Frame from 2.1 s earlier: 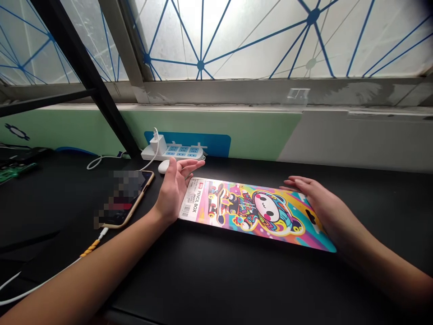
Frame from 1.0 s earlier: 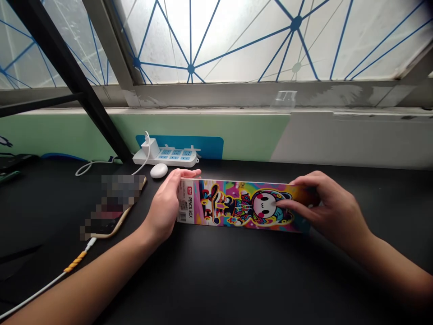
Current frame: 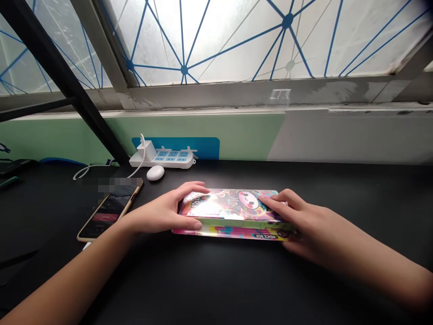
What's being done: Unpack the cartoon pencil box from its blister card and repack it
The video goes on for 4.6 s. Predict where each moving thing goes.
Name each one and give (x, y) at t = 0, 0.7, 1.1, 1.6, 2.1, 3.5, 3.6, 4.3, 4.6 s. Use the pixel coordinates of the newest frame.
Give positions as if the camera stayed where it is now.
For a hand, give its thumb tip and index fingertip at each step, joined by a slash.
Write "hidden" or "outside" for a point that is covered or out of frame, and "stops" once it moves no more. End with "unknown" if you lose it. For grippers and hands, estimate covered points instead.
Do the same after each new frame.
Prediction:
colorful cartoon backing card: (235, 231) (243, 205) (240, 202) (228, 190) (237, 204) (269, 208) (267, 208) (263, 206) (290, 207)
clear plastic blister tray: (234, 211) (242, 205) (239, 204) (231, 198) hidden hidden hidden hidden (257, 208)
green cartoon pencil box: (233, 209) (239, 205) (238, 205) (231, 199) hidden hidden hidden hidden (249, 205)
left hand: (202, 224)/(210, 194) (202, 216)/(219, 188) (193, 183)/(185, 156) (170, 166)/(190, 182) (181, 177)/(183, 178) (204, 195)/(204, 180) (202, 193)/(202, 178) (200, 188)/(198, 175) (200, 188)/(198, 174)
right hand: (289, 232)/(258, 199) (277, 203)/(274, 179) (278, 207)/(281, 179) (278, 209)/(274, 195) (266, 223)/(257, 205) (220, 234)/(205, 211) (215, 232)/(201, 208) (213, 227)/(197, 201) (239, 226)/(219, 202)

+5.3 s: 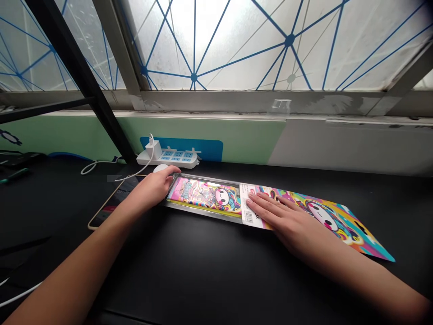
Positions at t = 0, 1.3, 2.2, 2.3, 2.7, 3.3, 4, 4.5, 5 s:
colorful cartoon backing card: (310, 217) (339, 208) (243, 227) (243, 227) (243, 226) (238, 221) stops
clear plastic blister tray: (220, 199) (217, 194) (232, 186) stops
green cartoon pencil box: (215, 197) (212, 193) (228, 185) stops
left hand: (173, 178)/(179, 173) (212, 199)/(211, 181) (230, 198)/(221, 175) (230, 202)/(221, 176) (227, 197)/(223, 180) (230, 199)/(224, 178) (227, 195)/(224, 178) stops
right hand: (268, 217)/(245, 201) (312, 206)/(279, 188) (198, 260)/(194, 230) (200, 257)/(194, 232) (197, 250)/(197, 233) (199, 241)/(198, 233) (198, 271)/(197, 270) (198, 267)/(196, 264) (199, 266)/(196, 264)

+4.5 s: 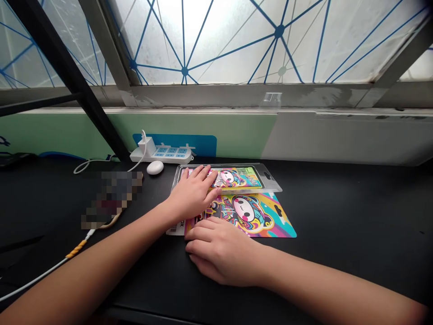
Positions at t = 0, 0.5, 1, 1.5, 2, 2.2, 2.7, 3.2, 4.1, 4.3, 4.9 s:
green cartoon pencil box: (222, 178) (222, 178) (222, 178) (221, 180) (220, 180) (221, 181) (221, 175) (226, 175) (229, 212) (231, 211) (236, 226)
left hand: (219, 189)/(217, 173) (219, 188)/(217, 174) (219, 187)/(218, 174) (219, 187)/(218, 174) (215, 181)/(216, 174) (213, 180)/(213, 174) (209, 180)/(205, 160) (198, 181)/(205, 170) (185, 233)/(189, 193) (185, 233)/(184, 184) (184, 242)/(179, 179)
right hand: (191, 258)/(189, 256) (192, 257)/(189, 256) (237, 176)/(236, 175) (236, 188)/(237, 173) (236, 188)/(238, 173) (236, 188)/(238, 173) (238, 184)/(245, 175) (260, 185)/(250, 168) (266, 231)/(257, 204) (266, 233)/(258, 204) (275, 195)/(266, 194)

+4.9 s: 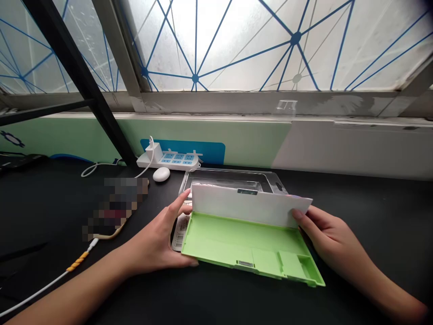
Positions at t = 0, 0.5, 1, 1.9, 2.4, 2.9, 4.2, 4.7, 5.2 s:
green cartoon pencil box: (249, 246) (245, 239) (244, 233) (243, 231) (240, 232) (239, 233) (242, 231) (242, 226) (230, 180)
left hand: (191, 259)/(187, 190) (189, 221)/(193, 210) (195, 225)/(201, 219) (200, 261)/(201, 215) (201, 262)/(203, 215) (202, 261)/(202, 218) (176, 227)/(191, 204) (192, 241)/(192, 193) (207, 187)/(199, 164)
right hand: (292, 212)/(280, 210) (326, 257)/(276, 227) (285, 235)/(280, 216) (285, 223)/(279, 211) (242, 218)/(237, 216) (242, 206)/(237, 209) (298, 244)/(286, 210) (295, 238)/(292, 199) (263, 190)/(265, 171)

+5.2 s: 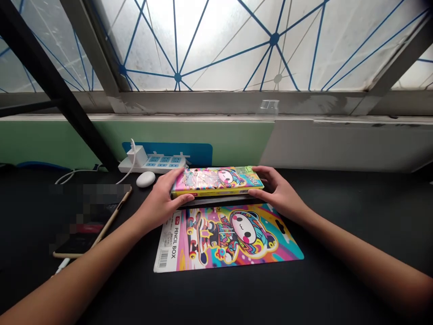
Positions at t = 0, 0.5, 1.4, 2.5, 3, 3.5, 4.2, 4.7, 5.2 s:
colorful cartoon backing card: (227, 237) (227, 237) (230, 239) (298, 211) (298, 215) (305, 219) (310, 216) (294, 232) (301, 232)
clear plastic blister tray: (220, 195) (220, 195) (218, 188) (208, 206) (214, 207) (218, 210) (220, 208) (218, 223) (215, 222)
green cartoon pencil box: (217, 182) (216, 188) (215, 186) (208, 203) (209, 203) (212, 205) (212, 204) (214, 219) (212, 219)
left hand: (194, 191)/(185, 166) (197, 205)/(193, 180) (184, 198)/(197, 185) (183, 221)/(193, 203) (202, 229)/(204, 194) (194, 217)/(205, 195) (193, 218)/(204, 196) (219, 248)/(219, 209) (152, 174)/(181, 171)
right hand: (250, 190)/(252, 171) (250, 190)/(245, 183) (231, 265)/(218, 219) (277, 190)/(291, 199) (264, 193)/(267, 199) (275, 199)/(284, 205) (278, 193)/(289, 199) (258, 202)/(265, 210) (264, 206)/(268, 211)

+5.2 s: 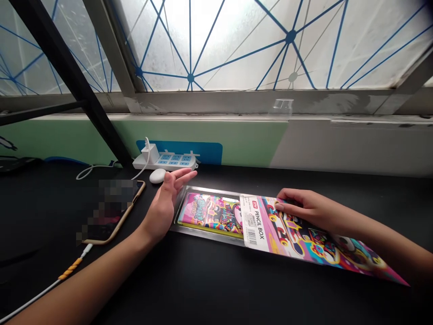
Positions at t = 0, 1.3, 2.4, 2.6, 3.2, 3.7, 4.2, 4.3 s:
colorful cartoon backing card: (315, 235) (242, 223) (255, 229) (254, 229) (254, 229) (252, 228) (232, 227) (236, 231)
left hand: (167, 171)/(192, 169) (171, 175)/(180, 176) (191, 193)/(195, 186) (189, 190)/(195, 186) (195, 195)/(197, 190) (195, 181)/(198, 189) (182, 180)/(190, 194) (194, 189)/(200, 194)
right hand: (275, 206)/(279, 211) (207, 205)/(212, 187) (256, 209)/(254, 202) (256, 209)/(255, 202) (256, 209)/(254, 202) (262, 209)/(272, 204) (264, 228)/(264, 233) (257, 234)/(257, 237)

